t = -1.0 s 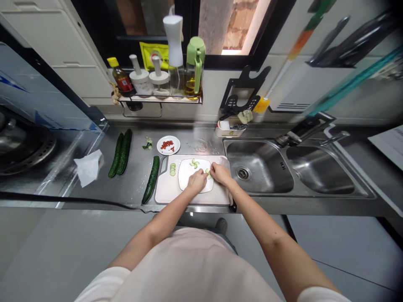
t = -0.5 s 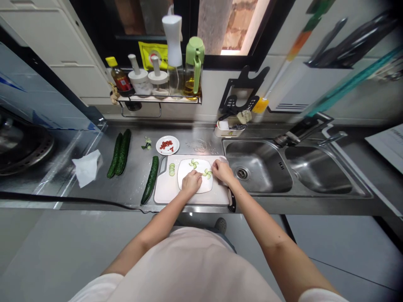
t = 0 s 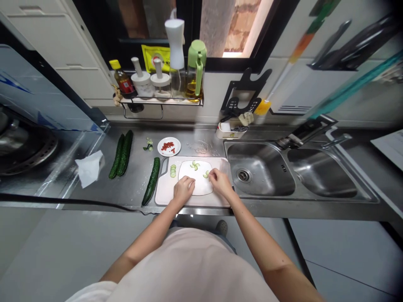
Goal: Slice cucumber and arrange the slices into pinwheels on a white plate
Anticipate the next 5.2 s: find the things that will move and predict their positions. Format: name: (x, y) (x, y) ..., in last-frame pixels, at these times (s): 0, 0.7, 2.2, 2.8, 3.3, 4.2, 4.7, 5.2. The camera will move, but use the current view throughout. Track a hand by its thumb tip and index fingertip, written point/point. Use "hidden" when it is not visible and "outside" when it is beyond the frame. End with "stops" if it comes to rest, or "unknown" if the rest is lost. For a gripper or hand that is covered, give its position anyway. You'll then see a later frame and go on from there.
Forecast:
thin cucumber slice: (173, 174) (173, 174) (185, 176) (192, 178) (193, 181) (194, 183) stops
left hand: (193, 182)/(195, 181) (170, 177)/(169, 174) (185, 174)/(182, 169) (192, 178)/(189, 176) (194, 178)/(192, 173) (195, 183)/(194, 176) (192, 185)/(194, 180) (191, 186)/(196, 182)
right hand: (210, 175)/(209, 176) (204, 188)/(205, 191) (198, 175)/(196, 174) (197, 177)/(196, 179) (197, 179)/(195, 181) (197, 183)/(196, 186) (198, 187)/(197, 189) (198, 188)/(198, 190)

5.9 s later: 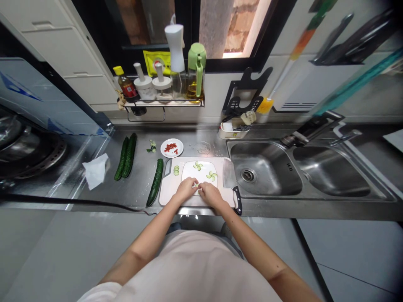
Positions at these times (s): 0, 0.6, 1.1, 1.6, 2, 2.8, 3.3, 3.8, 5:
left hand: (197, 187)/(198, 184) (195, 188)/(198, 185) (195, 187)/(197, 184) (195, 187)/(197, 184) (195, 187)/(197, 184) (196, 186)/(197, 186) (195, 187)/(197, 185) (195, 187)/(197, 185) (176, 173)/(174, 172)
right hand: (201, 190)/(199, 189) (200, 191)/(198, 190) (200, 191)/(199, 191) (200, 191)/(200, 191) (200, 191)/(199, 191) (199, 191)/(198, 190) (201, 189)/(199, 189) (199, 190)/(198, 188) (210, 189)/(207, 187)

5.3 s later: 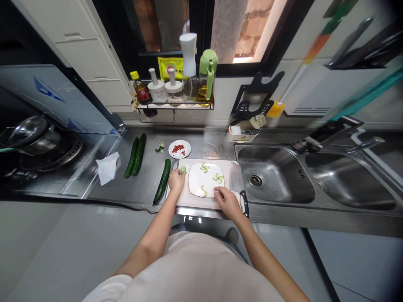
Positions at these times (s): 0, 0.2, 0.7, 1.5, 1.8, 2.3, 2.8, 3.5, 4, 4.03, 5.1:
thin cucumber slice: (183, 172) (182, 171) (196, 174) (204, 171) (207, 163) (207, 160) (205, 163) (204, 165) (204, 185) (203, 185) (203, 189)
left hand: (182, 174)/(182, 173) (185, 173)/(184, 172) (196, 173)/(192, 171) (203, 172)/(201, 170) (206, 161)/(207, 160) (207, 164)/(205, 157) (207, 165)/(205, 157) (207, 167)/(206, 162) (204, 185)/(203, 183) (204, 186)/(203, 183) (200, 190)/(202, 190)
right hand: (216, 192)/(213, 191) (215, 192)/(212, 191) (212, 182)/(209, 179) (209, 173)/(207, 174) (212, 163)/(210, 165) (208, 163)/(207, 164) (209, 165)/(208, 168) (207, 167)/(208, 169) (207, 185)/(205, 185) (207, 185)/(205, 186) (206, 189)/(205, 191)

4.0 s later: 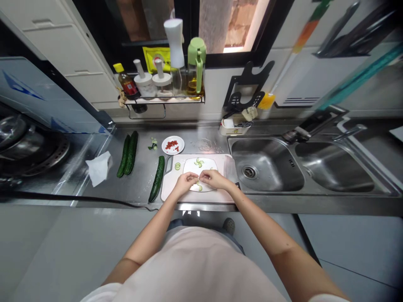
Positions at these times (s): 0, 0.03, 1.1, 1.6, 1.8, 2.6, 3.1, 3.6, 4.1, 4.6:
left hand: (199, 180)/(198, 177) (199, 180)/(198, 178) (196, 185)/(198, 184) (195, 184)/(196, 184) (195, 184)/(196, 184) (196, 185)/(197, 185) (196, 185)/(198, 186) (196, 185)/(198, 185) (196, 185)/(197, 186) (187, 179)/(189, 178)
right hand: (202, 179)/(200, 180) (202, 180)/(200, 181) (202, 183)/(200, 185) (202, 182)/(201, 184) (202, 182)/(201, 184) (203, 181)/(201, 183) (201, 181)/(201, 184) (205, 183)/(204, 184) (205, 182)/(204, 183) (214, 175)/(211, 174)

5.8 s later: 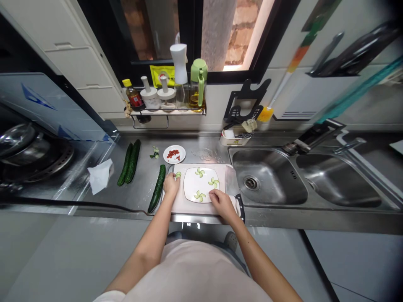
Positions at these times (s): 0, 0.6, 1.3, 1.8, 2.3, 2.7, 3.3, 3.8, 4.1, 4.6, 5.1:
thin cucumber slice: (177, 176) (192, 181) (195, 183) (192, 182) (191, 181) stops
left hand: (178, 177)/(176, 176) (192, 179)/(190, 175) (193, 179)/(192, 180) (192, 180)/(190, 176) (192, 180)/(190, 174) (189, 180)/(188, 175) stops
right hand: (211, 195)/(209, 196) (207, 185)/(204, 185) (199, 181)/(197, 184) (195, 183)/(194, 184) (195, 182)/(193, 183) (193, 182)/(191, 183) (194, 181)/(191, 182) (192, 180)/(191, 181) (192, 181)/(190, 180) (193, 182)/(191, 181) (191, 184)/(191, 182)

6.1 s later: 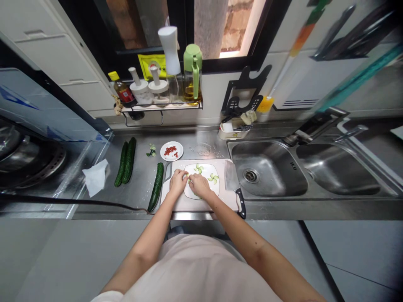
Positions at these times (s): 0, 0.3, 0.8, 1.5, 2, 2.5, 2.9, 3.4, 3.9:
thin cucumber slice: (177, 172) (177, 172) (177, 172) (177, 172) (177, 171) (187, 174) (194, 173) (195, 178) (192, 177)
left hand: (187, 176)/(188, 173) (187, 176)/(188, 173) (177, 175)/(178, 172) (176, 174)/(175, 169) (177, 172)/(177, 169) (188, 174)/(184, 168) (198, 178)/(193, 169) (195, 179)/(197, 172) (192, 179)/(191, 172)
right hand: (190, 181)/(190, 178) (190, 180)/(190, 178) (198, 180)/(196, 181) (210, 191)/(208, 193) (211, 193)/(209, 195) (209, 184)/(207, 183) (197, 176)/(196, 177) (199, 179)/(198, 181) (195, 178)/(196, 179)

